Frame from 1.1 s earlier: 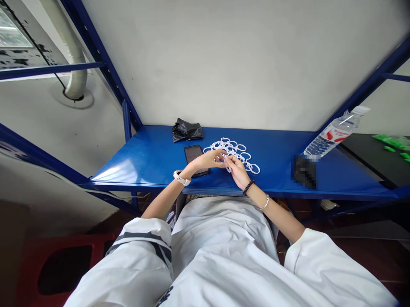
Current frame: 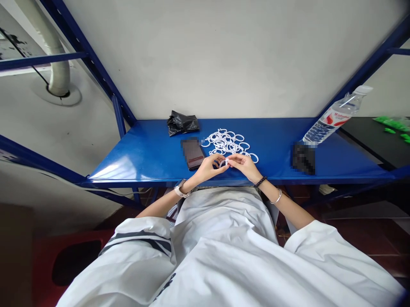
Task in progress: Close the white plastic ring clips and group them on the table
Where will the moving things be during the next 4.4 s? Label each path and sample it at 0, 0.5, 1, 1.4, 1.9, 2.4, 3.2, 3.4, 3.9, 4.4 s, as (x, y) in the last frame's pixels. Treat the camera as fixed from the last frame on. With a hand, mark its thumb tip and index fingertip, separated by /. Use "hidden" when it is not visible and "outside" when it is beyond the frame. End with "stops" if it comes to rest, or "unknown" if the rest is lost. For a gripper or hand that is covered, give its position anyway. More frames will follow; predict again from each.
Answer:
left hand: (230, 167)/(227, 162) (228, 168)/(223, 163) (226, 165)/(227, 160) (226, 165)/(226, 163) (227, 166)/(224, 163) (226, 167)/(226, 159) (228, 168)/(229, 161) (227, 167)/(229, 160) (227, 167)/(227, 156) (229, 167)/(226, 154)

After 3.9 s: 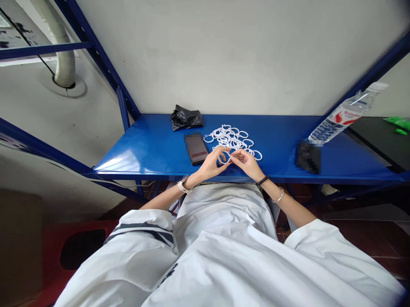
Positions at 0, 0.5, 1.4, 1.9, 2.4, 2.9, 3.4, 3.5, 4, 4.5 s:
left hand: (231, 162)/(231, 152) (233, 163)/(231, 150) (233, 162)/(229, 158) (233, 162)/(227, 161) (232, 161)/(228, 160) (231, 158)/(227, 160) (231, 157)/(228, 160) stops

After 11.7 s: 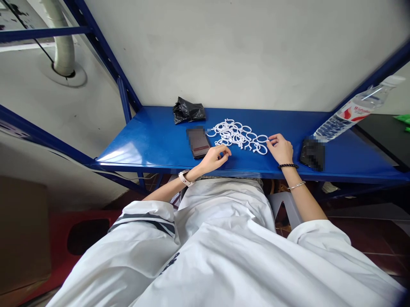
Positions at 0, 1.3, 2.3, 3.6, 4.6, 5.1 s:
pile of white ring clips: (234, 134) (224, 130) (222, 129) stops
left hand: (227, 154)/(231, 156) (229, 157)/(230, 143) (326, 228)/(311, 218) (330, 222)/(311, 215) (328, 225)/(306, 216) (326, 223)/(305, 215)
right hand: (267, 142)/(269, 140) (227, 142)/(225, 132) (233, 137)/(233, 133) (228, 136)/(228, 135) (230, 134)/(231, 135) (230, 135)/(231, 136)

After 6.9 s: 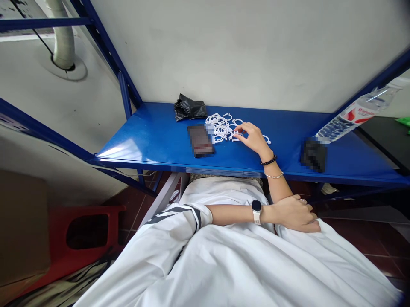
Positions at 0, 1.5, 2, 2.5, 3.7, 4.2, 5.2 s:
right hand: (233, 134)/(233, 134) (229, 139)/(238, 140) (229, 139)/(237, 140) (229, 140)/(235, 141) (239, 128)/(238, 128) (239, 124)/(236, 125) (237, 131)/(232, 132)

